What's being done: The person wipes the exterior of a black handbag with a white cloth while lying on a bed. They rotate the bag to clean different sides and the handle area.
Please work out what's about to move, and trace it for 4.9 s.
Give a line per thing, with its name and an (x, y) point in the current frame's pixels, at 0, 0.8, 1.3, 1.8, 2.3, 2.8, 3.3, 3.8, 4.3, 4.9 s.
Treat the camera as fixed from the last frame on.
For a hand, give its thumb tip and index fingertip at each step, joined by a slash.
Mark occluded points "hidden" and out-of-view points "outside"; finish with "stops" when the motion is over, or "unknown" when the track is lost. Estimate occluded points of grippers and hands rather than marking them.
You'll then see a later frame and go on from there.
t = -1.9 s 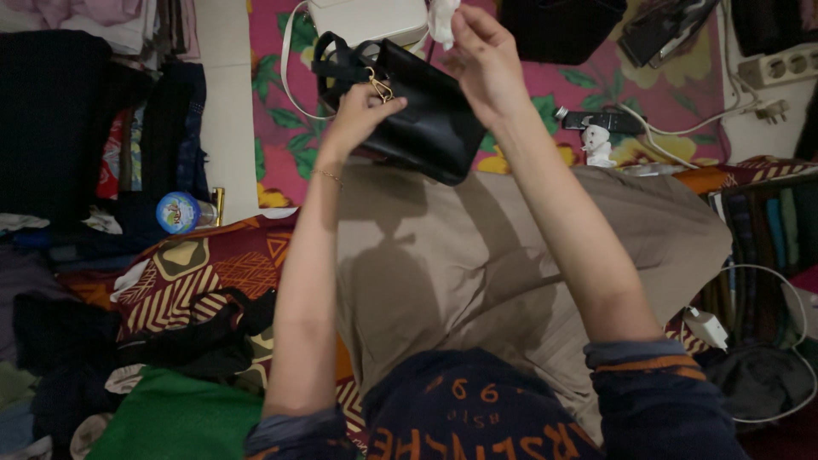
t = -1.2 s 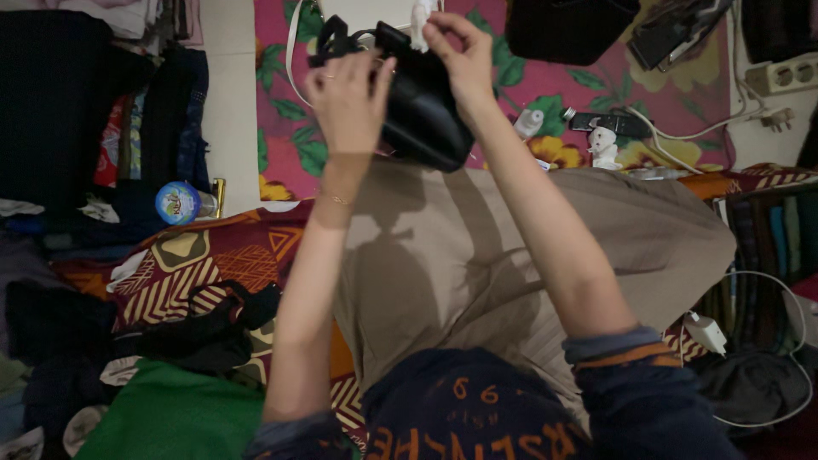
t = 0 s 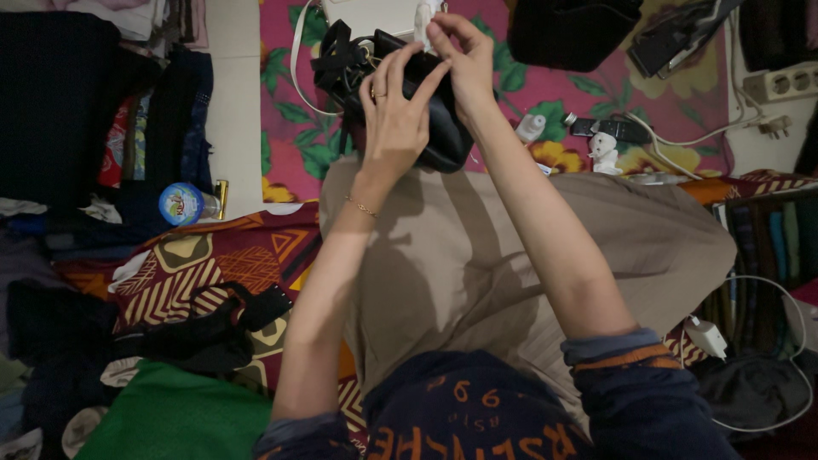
black leather handbag with gold clasp: (422, 102) (422, 102) (411, 105) (408, 108) (411, 107) (411, 111) (411, 118) (400, 117) stops
small white cloth: (426, 24) (422, 25) (419, 25) (398, 55) (429, 79) (398, 62) (419, 87) (402, 81) (397, 91) (408, 117)
left hand: (420, 103)/(446, 62) (414, 104)/(442, 55) (397, 77)/(366, 72) (397, 77)/(381, 70) (392, 76)/(378, 76) (397, 89)/(388, 84) (397, 92)/(382, 81) (382, 94)/(374, 72) (378, 91)/(363, 67) (386, 93)/(377, 74)
right hand: (430, 29)/(431, 21) (426, 31)/(425, 23) (423, 35)/(423, 25) (412, 73)/(401, 58) (449, 94)/(434, 83) (411, 77)/(403, 68) (436, 105)/(423, 92) (418, 98)/(407, 86) (419, 101)/(404, 95) (408, 94)/(386, 62)

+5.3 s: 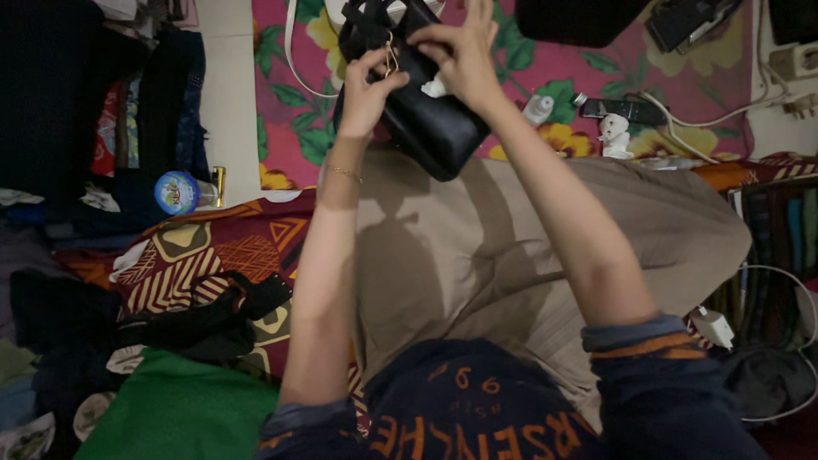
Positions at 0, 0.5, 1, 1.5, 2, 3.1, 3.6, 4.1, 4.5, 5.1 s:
black leather handbag with gold clasp: (422, 105) (419, 103) (424, 102) (421, 102) (420, 100) (419, 93) (421, 85) (427, 73) (429, 82) (427, 84)
small white cloth: (435, 88) (435, 87) (443, 83) (426, 79) (429, 81) (400, 38) (430, 48) (427, 35) (423, 34) (421, 38)
left hand: (405, 80)/(397, 55) (406, 72)/(398, 51) (405, 69)/(400, 48) (407, 71)/(400, 56) (404, 64)/(395, 41) (404, 52)/(396, 46) (410, 49)/(397, 36) (413, 45)/(403, 40) (428, 74)/(394, 31) (426, 59)/(397, 39)
right hand: (421, 47)/(414, 31) (437, 63)/(418, 52) (429, 53)/(422, 30) (415, 50)/(417, 39) (426, 61)/(427, 51) (412, 53)/(407, 44) (451, 65)/(438, 59) (441, 48)/(434, 40) (427, 44)/(432, 36) (409, 47)/(426, 35)

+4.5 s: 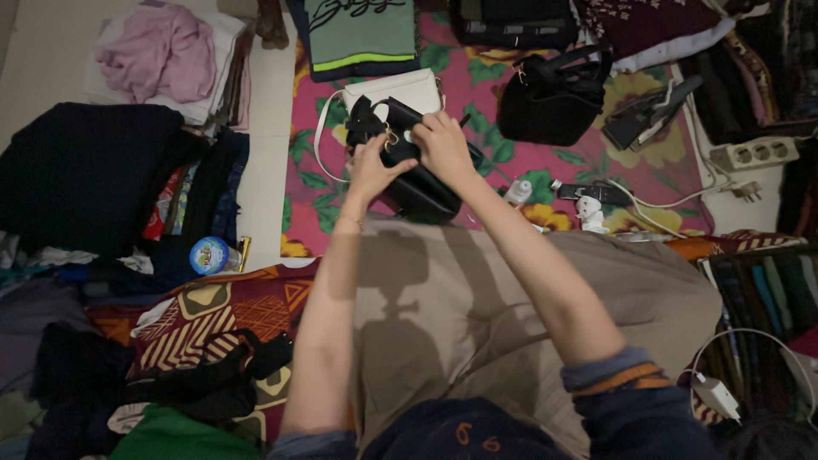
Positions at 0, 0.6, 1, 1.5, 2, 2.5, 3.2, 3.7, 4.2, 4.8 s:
left hand: (416, 165)/(388, 135) (413, 153)/(390, 140) (415, 153)/(390, 139) (416, 154)/(389, 135) (418, 158)/(396, 137) (412, 150)/(392, 139) (416, 155)/(397, 141) (416, 154)/(398, 143) (405, 145)/(394, 139) (405, 145)/(393, 138)

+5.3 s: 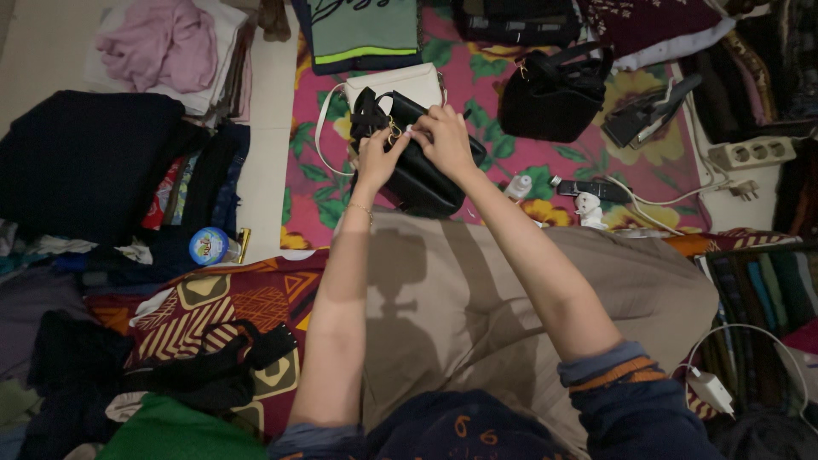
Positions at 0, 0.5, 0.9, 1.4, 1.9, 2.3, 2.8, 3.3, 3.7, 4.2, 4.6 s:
small white cloth: (412, 130) (440, 148) hidden hidden hidden hidden hidden hidden hidden hidden hidden
right hand: (413, 134)/(417, 132) (450, 157)/(446, 152) (424, 135)/(420, 130) (425, 136)/(420, 131) (447, 153)/(440, 148) (446, 153)/(442, 149) (438, 146)/(435, 142) (426, 134)/(422, 126) (429, 136)/(422, 127) (430, 136)/(423, 130) (440, 146)/(433, 139)

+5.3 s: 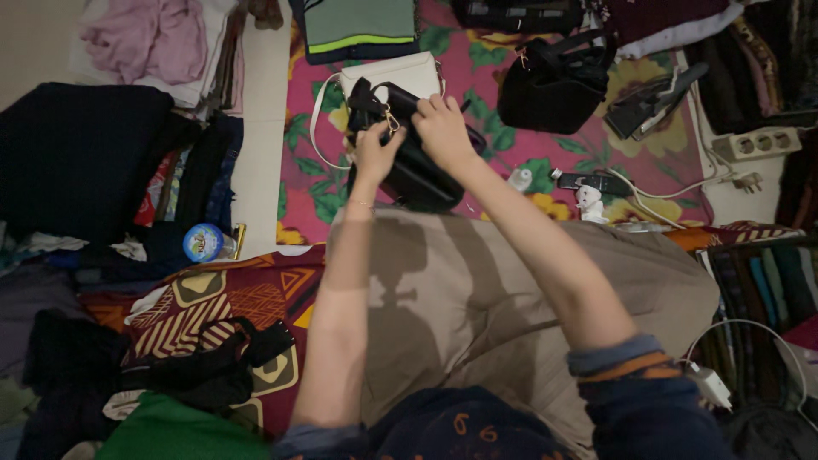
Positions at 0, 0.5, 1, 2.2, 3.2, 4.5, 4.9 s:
black leather handbag with gold clasp: (414, 155) (411, 151) (416, 147) (425, 149) (426, 143) (430, 154) (435, 152)
left hand: (403, 132)/(392, 124) (401, 131)/(392, 123) (397, 129)/(387, 122) (413, 131)/(403, 124) (411, 118)/(395, 109) (426, 118)/(411, 108) (426, 121)/(414, 111)
right hand: (425, 132)/(420, 126) (414, 122)/(415, 122) (467, 144)/(465, 142) (442, 129)/(440, 129) (459, 147)/(446, 132) (446, 144)/(449, 129) (464, 156)/(465, 152)

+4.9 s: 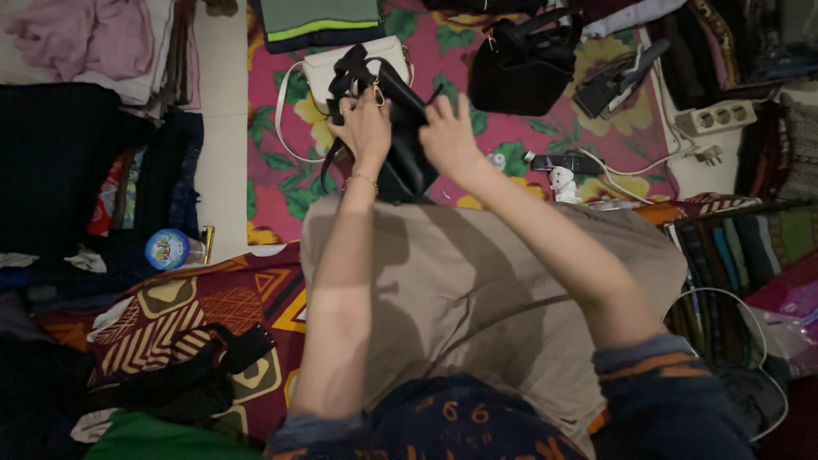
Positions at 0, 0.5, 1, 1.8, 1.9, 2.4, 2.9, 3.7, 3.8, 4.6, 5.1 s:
small white cloth: hidden hidden hidden hidden hidden hidden (450, 90) hidden hidden (411, 100) (404, 95)
left hand: (388, 103)/(375, 94) (383, 108)/(377, 91) (381, 107)/(373, 91) (380, 103)/(371, 92) (384, 103)/(376, 93) (394, 100)/(384, 86) (381, 99)/(372, 87) (379, 103)/(373, 97) (380, 105)/(374, 99) (396, 118)/(372, 96) (391, 116)/(369, 97)
right hand: (429, 138)/(430, 135) (408, 115)/(395, 102) (399, 115)/(392, 99) (401, 108)/(401, 94) (411, 114)/(414, 104) (437, 137)/(441, 128) (459, 100)/(457, 91) (429, 136)/(429, 130) (434, 141)/(432, 137) (418, 110)/(413, 101) (419, 107)/(408, 99)

